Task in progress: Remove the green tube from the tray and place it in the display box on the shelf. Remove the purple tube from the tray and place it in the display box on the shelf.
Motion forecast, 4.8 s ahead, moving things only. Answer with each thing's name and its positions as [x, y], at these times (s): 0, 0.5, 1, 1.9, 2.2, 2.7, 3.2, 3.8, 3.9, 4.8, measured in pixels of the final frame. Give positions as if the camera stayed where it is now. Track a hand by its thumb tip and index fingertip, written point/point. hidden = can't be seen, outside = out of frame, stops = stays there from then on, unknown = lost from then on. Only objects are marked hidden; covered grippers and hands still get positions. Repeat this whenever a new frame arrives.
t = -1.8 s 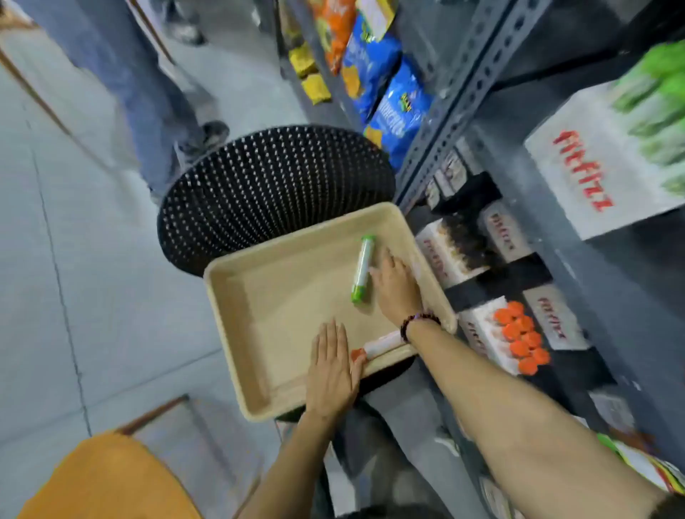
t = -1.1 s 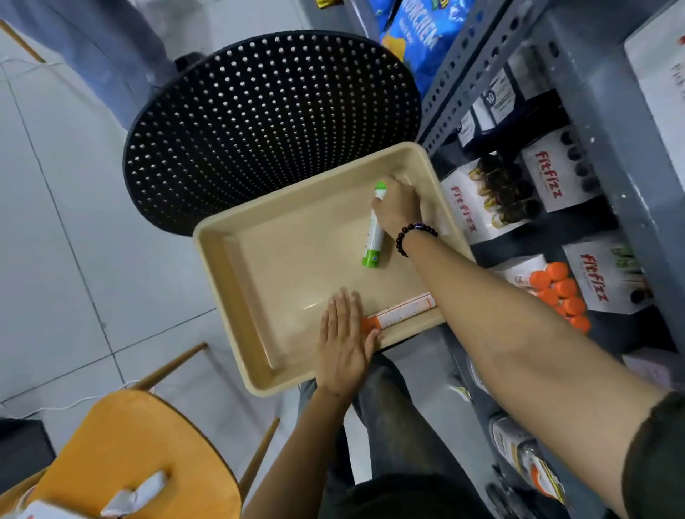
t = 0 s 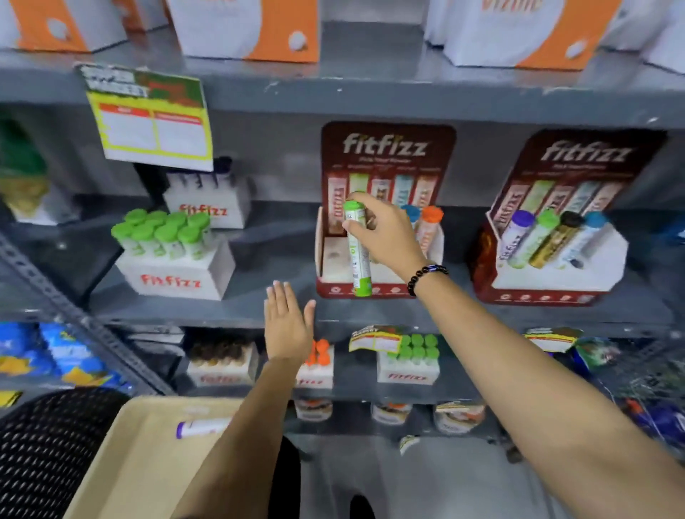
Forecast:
green-capped white tube: [358, 248] [355, 222] [355, 226] [353, 236] stops
purple-capped white tube: [204, 428] [204, 428] [204, 428] [204, 428] [204, 428] [204, 428] [180, 435] [197, 389] [208, 359] [331, 220]
left hand: [310, 301]/[283, 282] [312, 298]/[288, 280] [313, 298]/[289, 280] [314, 299]/[290, 280] [296, 313]/[273, 294] [243, 463]/[216, 459] [235, 472]/[216, 483] [228, 451]/[206, 458] [233, 426]/[207, 423] [296, 291]/[280, 275]
right hand: [347, 221]/[348, 200] [349, 207]/[350, 180] [372, 205]/[346, 205] [362, 215]/[339, 220] [330, 224]/[294, 208] [202, 389]/[190, 387] [182, 433]/[170, 428] [167, 379]/[157, 372] [178, 345]/[171, 334] [324, 207]/[318, 192]

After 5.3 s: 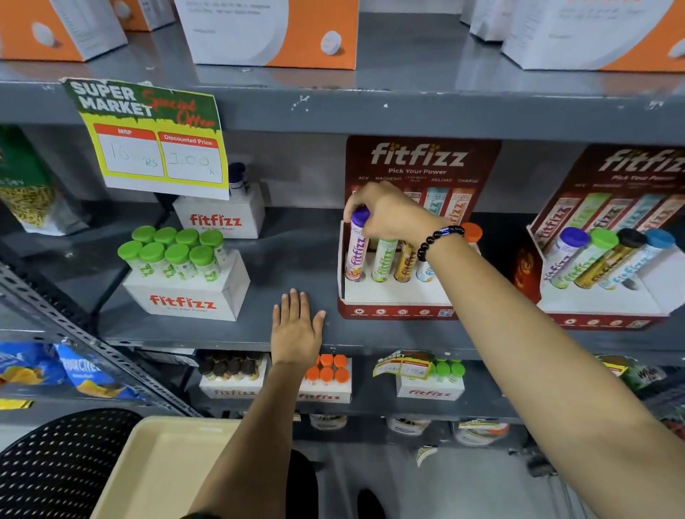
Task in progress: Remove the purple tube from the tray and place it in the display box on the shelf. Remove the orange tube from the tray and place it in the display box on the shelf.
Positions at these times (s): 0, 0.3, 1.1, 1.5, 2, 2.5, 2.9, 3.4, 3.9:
orange-capped white tube: [260, 478] [260, 478] [260, 478] [260, 478] [255, 513] [248, 508] [246, 462] [497, 326] outside
left hand: [319, 310]/[300, 289] [319, 310]/[300, 289] [293, 352]/[270, 329] [225, 504]/[218, 518] outside outside outside [447, 392]/[401, 367] [524, 341]/[491, 314]
right hand: [370, 226]/[344, 224] [375, 229]/[350, 229] [305, 258]/[282, 227] [234, 418]/[230, 417] [255, 467]/[254, 474] [252, 473]/[246, 472] [256, 441]/[236, 434] [524, 311]/[495, 292] outside

